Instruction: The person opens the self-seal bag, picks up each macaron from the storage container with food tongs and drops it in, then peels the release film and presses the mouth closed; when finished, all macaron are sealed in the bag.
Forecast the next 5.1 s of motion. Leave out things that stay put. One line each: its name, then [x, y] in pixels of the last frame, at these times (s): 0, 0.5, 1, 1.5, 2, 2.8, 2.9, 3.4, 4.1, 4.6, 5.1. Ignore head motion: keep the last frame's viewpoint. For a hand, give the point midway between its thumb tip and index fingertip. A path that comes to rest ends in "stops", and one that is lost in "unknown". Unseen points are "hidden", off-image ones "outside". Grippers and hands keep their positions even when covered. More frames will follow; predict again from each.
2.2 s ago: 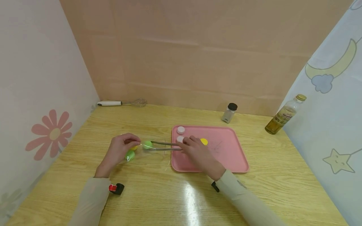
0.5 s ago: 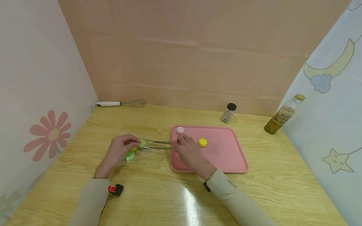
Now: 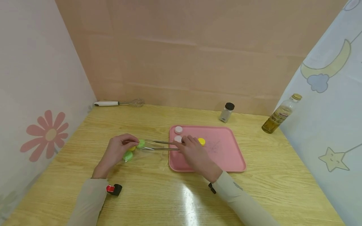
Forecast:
metal food tongs: [165, 146] [176, 147] [191, 152] [212, 157] [226, 160] [227, 156] [226, 155] [222, 152] [219, 150] [218, 150] [208, 152]
yellow macaron: [201, 142] [201, 142] [201, 142] [201, 142] [201, 142] [201, 142] [201, 142] [201, 142] [200, 142] [199, 142] [188, 144]
right hand: [177, 149] [192, 152] [208, 157] [228, 165] [243, 168] [244, 166] [244, 166] [238, 162] [233, 158] [232, 158] [224, 160]

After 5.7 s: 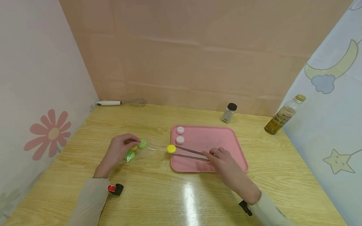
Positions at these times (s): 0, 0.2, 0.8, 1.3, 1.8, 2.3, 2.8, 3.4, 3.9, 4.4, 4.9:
metal food tongs: [192, 154] [188, 154] [174, 153] [164, 152] [160, 153] [159, 152] [160, 153] [166, 153] [184, 153] [200, 153] [211, 152]
yellow macaron: [171, 149] [167, 149] [153, 150] [143, 151] [139, 151] stops
right hand: [209, 160] [204, 159] [188, 158] [177, 157] [174, 156] [175, 156] [175, 157] [183, 158] [202, 159] [218, 161] [226, 160]

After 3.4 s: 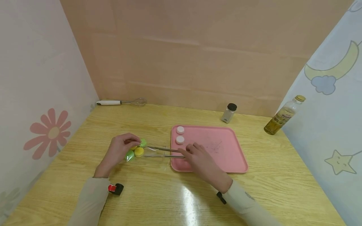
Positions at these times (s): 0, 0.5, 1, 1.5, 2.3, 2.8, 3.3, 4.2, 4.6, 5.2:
metal food tongs: [166, 153] [184, 153] [200, 153] [211, 152] [205, 149] [201, 147] [198, 146] [198, 146] [195, 148] [186, 154]
pale pink macaron: [180, 140] [180, 140] [180, 140] [180, 140] [180, 140] [180, 140] [180, 140] [179, 140] [175, 142] [165, 150]
right hand: [182, 158] [202, 159] [218, 161] [226, 160] [222, 156] [217, 153] [214, 152] [214, 152] [211, 155] [201, 159]

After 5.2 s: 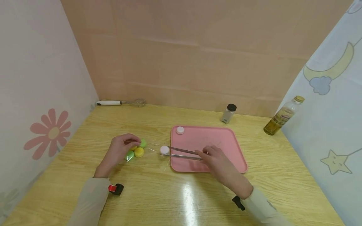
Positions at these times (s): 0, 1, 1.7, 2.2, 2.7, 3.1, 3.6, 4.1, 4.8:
metal food tongs: [186, 154] [171, 150] [168, 150] [168, 150] [171, 150] [180, 152] [199, 148] [207, 143] [200, 138]
pale pink macaron: [165, 150] [151, 147] [148, 148] stops
right hand: [201, 159] [184, 155] [181, 155] [181, 156] [185, 155] [197, 157] [214, 155] [223, 150] [215, 144]

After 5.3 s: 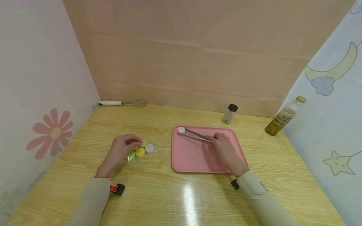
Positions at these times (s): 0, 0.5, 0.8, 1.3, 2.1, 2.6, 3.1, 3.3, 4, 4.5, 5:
metal food tongs: [199, 137] [199, 138] [198, 141] [196, 150] [181, 156] [171, 158] [168, 159] [168, 159] [182, 160] [209, 157] [253, 150]
pale pink macaron: [181, 130] [181, 132] [180, 134] [176, 144] [159, 154] [149, 158] [147, 159] stops
right hand: [211, 143] [212, 144] [213, 146] [212, 156] [196, 161] [186, 162] [183, 163] [186, 162] [200, 165] [227, 163] [268, 160]

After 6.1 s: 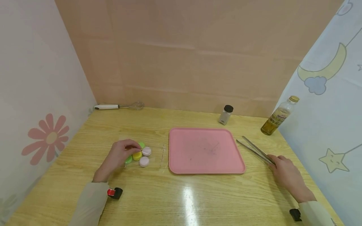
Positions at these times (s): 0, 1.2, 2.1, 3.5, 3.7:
metal food tongs: [259, 153] [266, 160] stops
clear self-seal bag: [147, 156] [147, 156] [149, 155] [156, 157] [162, 156]
green macaron: [141, 145] [141, 145] hidden [150, 149] [155, 151]
yellow macaron: [137, 156] [137, 156] [137, 156] [154, 159] [161, 161]
pale pink macaron: [147, 151] [147, 151] [147, 151] [156, 149] [162, 152]
pale pink macaron: [144, 162] [144, 162] [144, 162] [163, 159] [172, 162]
left hand: [141, 151] [145, 147] [158, 140] [154, 135] [155, 138]
right hand: [274, 163] [197, 176] [155, 177] [174, 168] [185, 166]

